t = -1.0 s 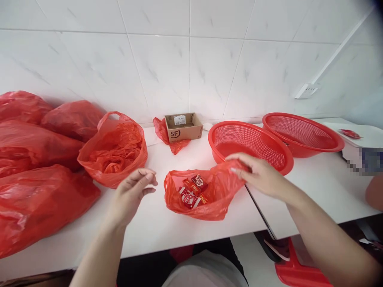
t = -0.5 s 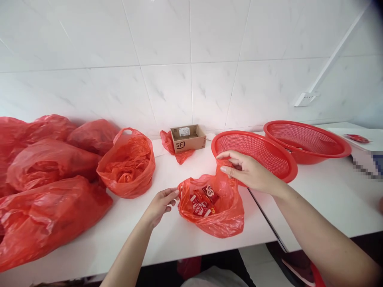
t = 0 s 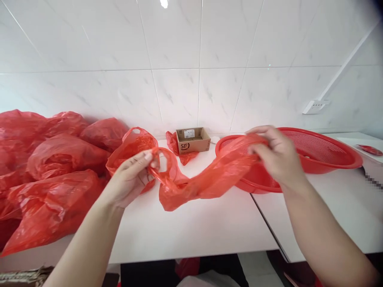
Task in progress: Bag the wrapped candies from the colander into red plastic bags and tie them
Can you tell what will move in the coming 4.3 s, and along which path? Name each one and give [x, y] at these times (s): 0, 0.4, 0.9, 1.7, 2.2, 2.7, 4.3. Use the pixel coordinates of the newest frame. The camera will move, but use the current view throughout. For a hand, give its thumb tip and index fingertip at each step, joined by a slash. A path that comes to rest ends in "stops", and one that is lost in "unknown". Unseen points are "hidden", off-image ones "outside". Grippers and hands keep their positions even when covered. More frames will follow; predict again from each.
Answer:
red plastic bag with candies: [197, 182] [185, 177] [181, 196] [178, 205] [197, 203] hidden [190, 207]
left hand: [150, 153]/[153, 157] [127, 142]/[133, 140] [142, 138]/[156, 137] [177, 158]/[183, 150] [202, 178]/[203, 184] unknown
right hand: [248, 147]/[241, 138] [239, 131]/[228, 123] [226, 138]/[217, 130] [232, 188]/[206, 162] [221, 170]/[212, 149] [251, 193]/[240, 191] [195, 177]/[191, 179]

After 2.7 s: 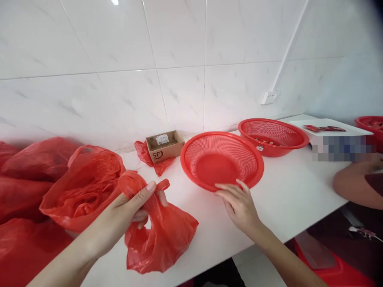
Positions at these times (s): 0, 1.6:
right hand: [227, 195]/[217, 196] [160, 198]/[154, 202]

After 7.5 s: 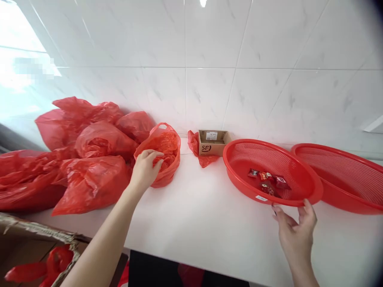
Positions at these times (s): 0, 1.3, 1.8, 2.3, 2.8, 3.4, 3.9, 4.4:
red bag of spare plastic bags: [160, 156] [167, 161] [174, 158] [170, 140] stops
red plastic bag: hidden hidden [147, 137] [138, 129] [160, 158] [192, 197] [207, 206] [211, 205]
left hand: [160, 159]/[162, 153] [167, 153]/[163, 149] [154, 134]/[150, 125] [120, 106]/[127, 111] [137, 158]/[141, 159] [166, 192]/[165, 194] [184, 203]/[183, 190] [170, 191]/[172, 189]

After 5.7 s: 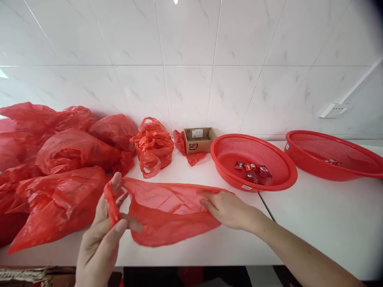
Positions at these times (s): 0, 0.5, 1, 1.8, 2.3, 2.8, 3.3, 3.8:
red plastic bag: [171, 211] [191, 184] [195, 206] [213, 222] [212, 224] [205, 212] [204, 212] [210, 217]
dark red flat candy packet: [253, 177] [253, 177] [253, 177] [251, 167] [250, 161] [207, 202] [204, 202] [198, 207]
left hand: [129, 213]/[141, 227] [196, 204]/[200, 204] unknown
right hand: [202, 203]/[202, 203] [205, 206]/[198, 183] [216, 196]/[213, 185] [238, 173]/[231, 157] [247, 165]/[246, 161] [209, 192]/[208, 195] [200, 204]/[200, 195] [203, 197]/[204, 205]

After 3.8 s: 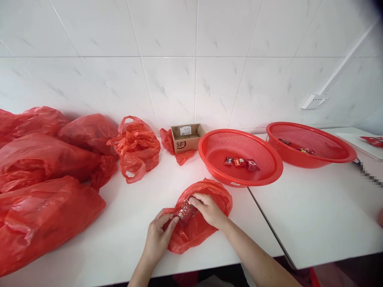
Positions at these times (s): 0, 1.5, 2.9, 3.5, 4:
red plastic bag: [199, 217] [199, 217] [193, 199] [201, 202] [200, 201]
dark red flat candy packet: [186, 210] [183, 210] [201, 199] stops
small black and red candy: [229, 161] [229, 161] [229, 161] [229, 162] [200, 180]
left hand: [178, 217]/[181, 222] [177, 219]/[178, 229] [173, 197]/[172, 177] [183, 193]/[183, 178] [179, 191]/[178, 175]
right hand: [190, 199]/[192, 208] [192, 202]/[193, 210] [210, 194]/[203, 192] [231, 168]/[227, 164] [204, 168]/[199, 169]

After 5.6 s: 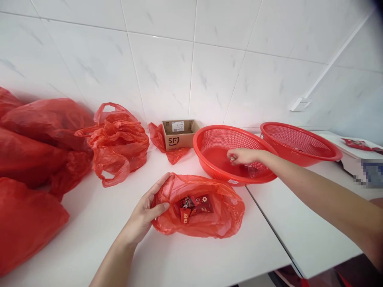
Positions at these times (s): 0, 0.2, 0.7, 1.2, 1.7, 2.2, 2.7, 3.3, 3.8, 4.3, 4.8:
red plastic colander: [235, 155] [235, 155] [235, 155] [235, 155] [235, 155] [239, 155] [247, 164] [255, 155] stops
dark red flat candy packet: [202, 205] [202, 205] [202, 205] [202, 205] [202, 205] [202, 205] [202, 205] [202, 205] [202, 205] [202, 205] [210, 213]
small white and red candy: [233, 158] [223, 147] [180, 215] [180, 215] [180, 215] [180, 215] [180, 215] [180, 215] [180, 215] [180, 215] [181, 219]
maroon candy packet with white emblem: [250, 170] [250, 170] [250, 170] [238, 159] [214, 181] [191, 197] [191, 197] [191, 197] [191, 197] [191, 197] [193, 200]
red candy with gold lettering: hidden hidden hidden hidden hidden hidden [227, 183] [214, 192] [198, 205] [194, 227] [196, 232]
left hand: [170, 199]/[170, 173] [170, 198]/[170, 173] [169, 199]/[168, 172] [169, 199]/[169, 173] [168, 199]/[167, 173] [168, 199]/[164, 172] [170, 197]/[168, 173] [168, 198]/[166, 172] [166, 199]/[164, 172] [167, 199]/[163, 171] [159, 213]/[154, 214]
right hand: [232, 161]/[228, 158] [228, 153]/[222, 146] [228, 158]/[223, 151] [237, 162]/[231, 157] [217, 183]/[199, 167] [234, 180]/[228, 172] [233, 206]/[226, 195] [229, 183]/[225, 182] [208, 192]/[202, 188] [242, 187]/[233, 178] [240, 199]/[232, 196]

